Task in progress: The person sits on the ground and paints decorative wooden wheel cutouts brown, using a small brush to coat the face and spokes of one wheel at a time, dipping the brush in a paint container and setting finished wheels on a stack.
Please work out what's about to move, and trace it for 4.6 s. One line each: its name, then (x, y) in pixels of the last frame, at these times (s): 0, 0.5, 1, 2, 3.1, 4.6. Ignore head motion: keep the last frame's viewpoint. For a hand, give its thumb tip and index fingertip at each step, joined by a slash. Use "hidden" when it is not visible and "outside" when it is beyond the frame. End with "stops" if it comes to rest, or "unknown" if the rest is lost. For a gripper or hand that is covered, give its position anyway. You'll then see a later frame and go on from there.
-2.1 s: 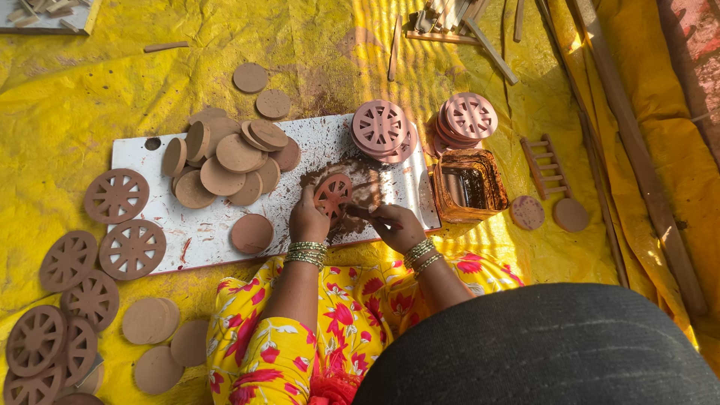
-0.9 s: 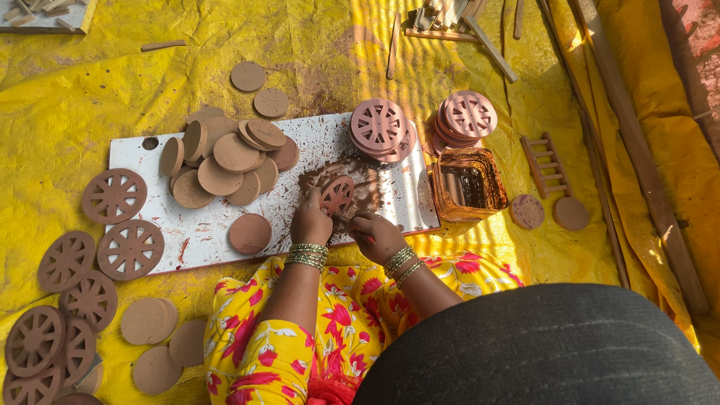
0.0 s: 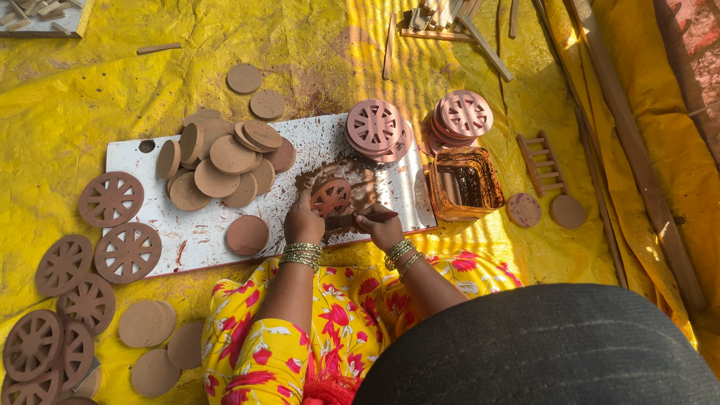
right hand: (348, 210)/(354, 210) (352, 211)/(358, 211) (355, 218)/(355, 213) (355, 221)/(359, 214) (360, 228)/(352, 226) (355, 216)/(360, 209)

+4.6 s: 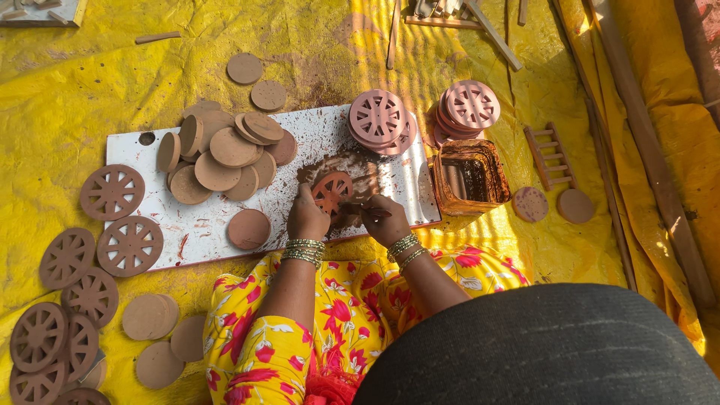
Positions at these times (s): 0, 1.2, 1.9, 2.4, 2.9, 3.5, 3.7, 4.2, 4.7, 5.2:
small red-handled paintbrush: (364, 210) (367, 213) (380, 199) (371, 208) (362, 213) (360, 211) (371, 206) stops
right hand: (358, 209)/(363, 202) (355, 213)/(361, 208) (368, 197)/(374, 193) (365, 206)/(366, 202) (357, 215)/(359, 209) (355, 212)/(357, 205) (361, 204)/(366, 199) (359, 207)/(366, 202) stops

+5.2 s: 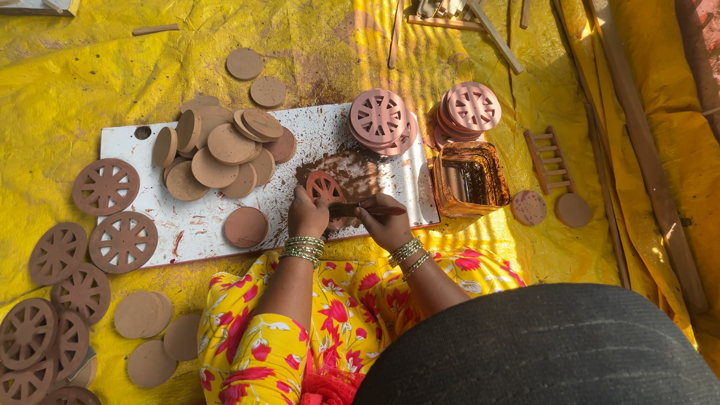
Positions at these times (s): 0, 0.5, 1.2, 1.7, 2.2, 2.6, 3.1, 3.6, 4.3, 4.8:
small red-handled paintbrush: (366, 210) (361, 217) (347, 229) (348, 229) (358, 221) (361, 213) (360, 209) (366, 206) (362, 215) (362, 208)
left hand: (319, 200)/(307, 194) (316, 200)/(299, 191) (313, 201)/(298, 196) (314, 202)/(300, 196) (317, 201)/(303, 196) (319, 201)/(302, 189) (319, 200)/(301, 190) (318, 199)/(295, 187) (318, 204)/(293, 178) (318, 204)/(293, 181)
right hand: (355, 209)/(361, 204) (357, 219)/(362, 215) (340, 232)/(346, 229) (342, 233)/(347, 227) (350, 220)/(355, 216) (356, 215)/(358, 210) (356, 211)/(360, 205) (356, 205)/(361, 199) (351, 213)/(357, 208) (349, 207)/(356, 201)

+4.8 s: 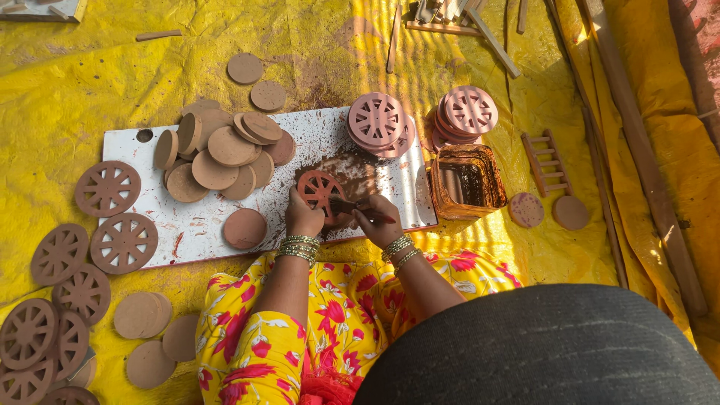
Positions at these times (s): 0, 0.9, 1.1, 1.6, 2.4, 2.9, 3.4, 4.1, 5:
small brown spoked wooden wheel: (321, 195) (324, 196) (324, 196) (327, 198) (332, 199) (331, 201) (340, 207) (340, 205) (341, 200)
small red-handled paintbrush: (361, 210) (354, 216) (362, 215) (360, 223) (364, 196) (363, 207) (382, 197) (379, 204) (375, 208)
left hand: (318, 207)/(293, 184) (318, 211)/(295, 185) (318, 211)/(296, 184) (327, 225)/(307, 189) (321, 195)/(313, 209) (316, 203)/(312, 185) (329, 211)/(326, 187) (339, 213)/(341, 186) (343, 209)/(336, 187)
right hand: (348, 209)/(355, 203) (348, 220)/(352, 218) (357, 217)/(360, 214) (361, 240)/(355, 231) (362, 201)/(364, 197) (360, 211)/(363, 203) (372, 188)/(378, 186) (372, 203)/(377, 200) (371, 207)/(375, 201)

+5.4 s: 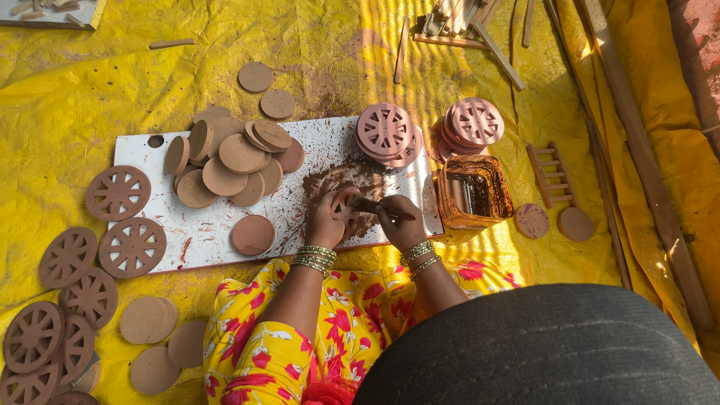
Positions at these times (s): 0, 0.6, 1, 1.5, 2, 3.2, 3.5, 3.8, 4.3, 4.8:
small red-handled paintbrush: (380, 208) (391, 209) (380, 210) (373, 211) (376, 208) (366, 222) (367, 221) (368, 219) (369, 223) (385, 213)
left hand: (351, 206)/(347, 192) (341, 217)/(340, 192) (339, 217)/(339, 191) (334, 214)/(328, 194) (331, 216)/(329, 199) (336, 208)/(328, 195) (335, 208)/(331, 198) (337, 209)/(335, 200) (333, 217)/(333, 208) (333, 197)/(327, 199)
right hand: (375, 206)/(379, 202) (384, 204)/(391, 203) (377, 209)/(381, 205) (374, 217)/(373, 213) (372, 212)/(374, 206) (362, 222)/(363, 214) (368, 227)/(365, 221) (367, 218)/(363, 214) (369, 224)/(362, 218) (380, 212)/(378, 207)

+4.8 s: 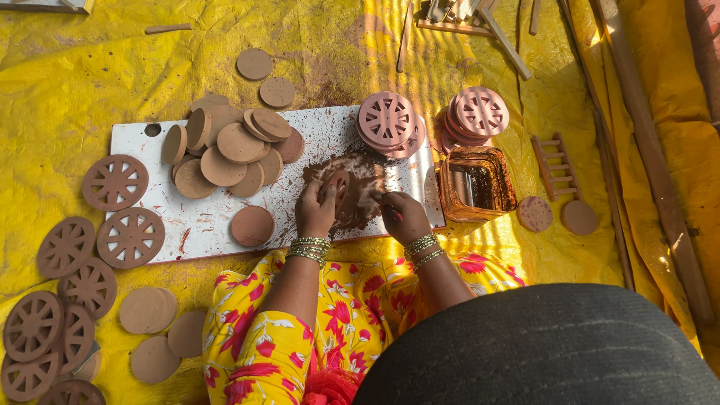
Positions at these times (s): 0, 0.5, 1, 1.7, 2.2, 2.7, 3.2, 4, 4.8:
small brown spoked wooden wheel: (335, 190) (334, 189) (341, 193) (348, 193) (350, 194) (349, 194) (345, 192) stops
small red-handled paintbrush: (386, 205) (370, 219) (374, 209) (371, 212) (372, 214) (375, 215) (376, 213) (372, 211) (373, 208)
left hand: (333, 188)/(327, 189) (324, 196)/(323, 182) (334, 200)/(334, 189) (340, 201)/(342, 190) (337, 201)/(340, 188) (336, 203)/(339, 192) (335, 199)/(334, 184) (335, 197)/(336, 188) (334, 199)/(336, 190)
right hand: (381, 204)/(379, 199) (367, 222)/(362, 218) (372, 219)/(367, 214) (371, 219)/(364, 219) (372, 222)/(363, 219) (375, 223)/(366, 220) (374, 220)/(368, 217) (370, 219)/(364, 211) (369, 213)/(366, 208)

